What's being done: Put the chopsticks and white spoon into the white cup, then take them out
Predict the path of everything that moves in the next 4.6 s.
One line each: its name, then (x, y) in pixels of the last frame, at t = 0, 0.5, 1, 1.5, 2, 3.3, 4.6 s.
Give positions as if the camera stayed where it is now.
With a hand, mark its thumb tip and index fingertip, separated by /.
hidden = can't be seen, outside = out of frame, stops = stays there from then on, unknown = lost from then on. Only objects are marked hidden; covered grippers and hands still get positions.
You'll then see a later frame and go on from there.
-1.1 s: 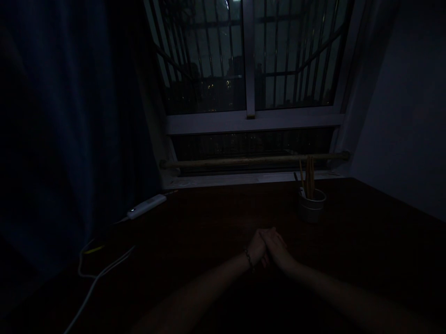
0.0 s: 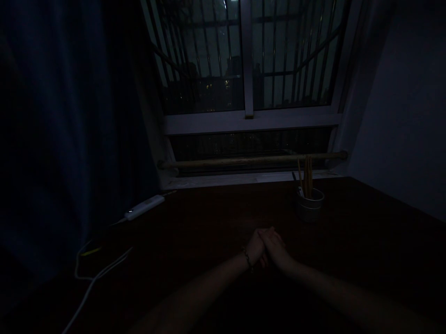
white cup: (310, 204) (310, 204) (310, 204) (310, 204) (310, 204) (310, 204) (292, 206)
left hand: (275, 226)/(283, 245) (274, 226)/(282, 245) (275, 226)/(282, 245) (275, 226)/(282, 245) (275, 226)/(283, 245) (278, 227)/(285, 237) (274, 228)/(267, 216)
right hand: (258, 231)/(254, 245) (258, 231)/(255, 247) (258, 231)/(255, 245) (258, 231)/(253, 245) (258, 230)/(255, 246) (329, 204)/(328, 180) (289, 205)/(295, 187)

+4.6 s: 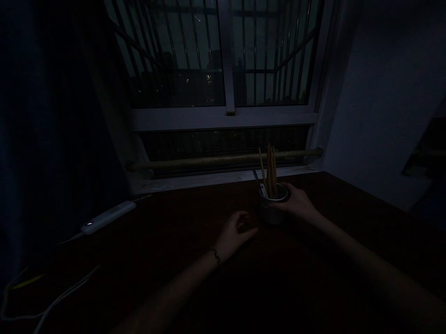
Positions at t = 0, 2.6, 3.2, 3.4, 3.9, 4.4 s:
white cup: (274, 204) (226, 317) (226, 313) (226, 313) (232, 279) (246, 236)
bunch of wooden chopsticks: (271, 173) (159, 234) (162, 240) (160, 245) (157, 247) (150, 250)
left hand: (257, 229)/(250, 216) (172, 219)/(169, 217) (176, 219)/(173, 216) (178, 217)/(171, 217) (180, 217)/(167, 212) (234, 266)/(241, 218)
right hand: (271, 203)/(276, 185) outside/(214, 290) outside/(213, 293) outside/(214, 293) (237, 305)/(229, 253) (244, 249)/(248, 219)

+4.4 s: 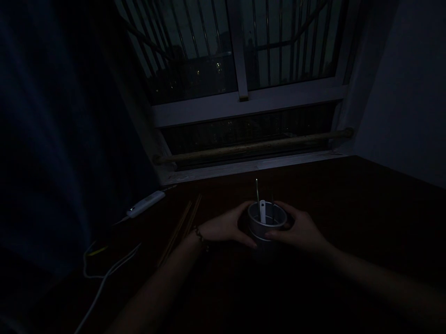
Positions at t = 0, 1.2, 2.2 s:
white cup: (267, 223) (272, 239) (194, 188)
pair of metal spoons: (258, 196) (278, 219) (256, 181)
left hand: (256, 251)/(261, 205) (262, 261)/(274, 220) (202, 193)/(193, 173)
right hand: (266, 235)/(268, 206) (274, 211)/(277, 218) (261, 156)/(265, 159)

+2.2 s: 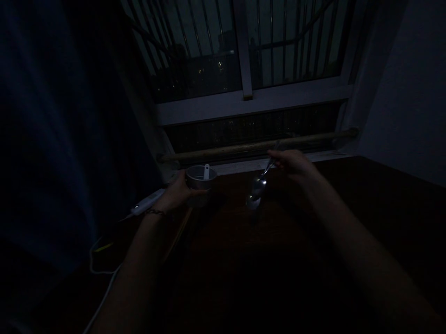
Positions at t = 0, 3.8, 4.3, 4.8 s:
white cup: (200, 186) (170, 206) (164, 208) (158, 211)
white ceramic spoon: (206, 173) (218, 219) (211, 222) (211, 223)
pair of metal spoons: (262, 179) (201, 223) stops
left hand: (208, 191)/(198, 171) (182, 203)/(160, 193) unknown
right hand: (268, 154)/(271, 158) (223, 199)/(225, 197) (220, 206)/(218, 206) (221, 208)/(217, 207)

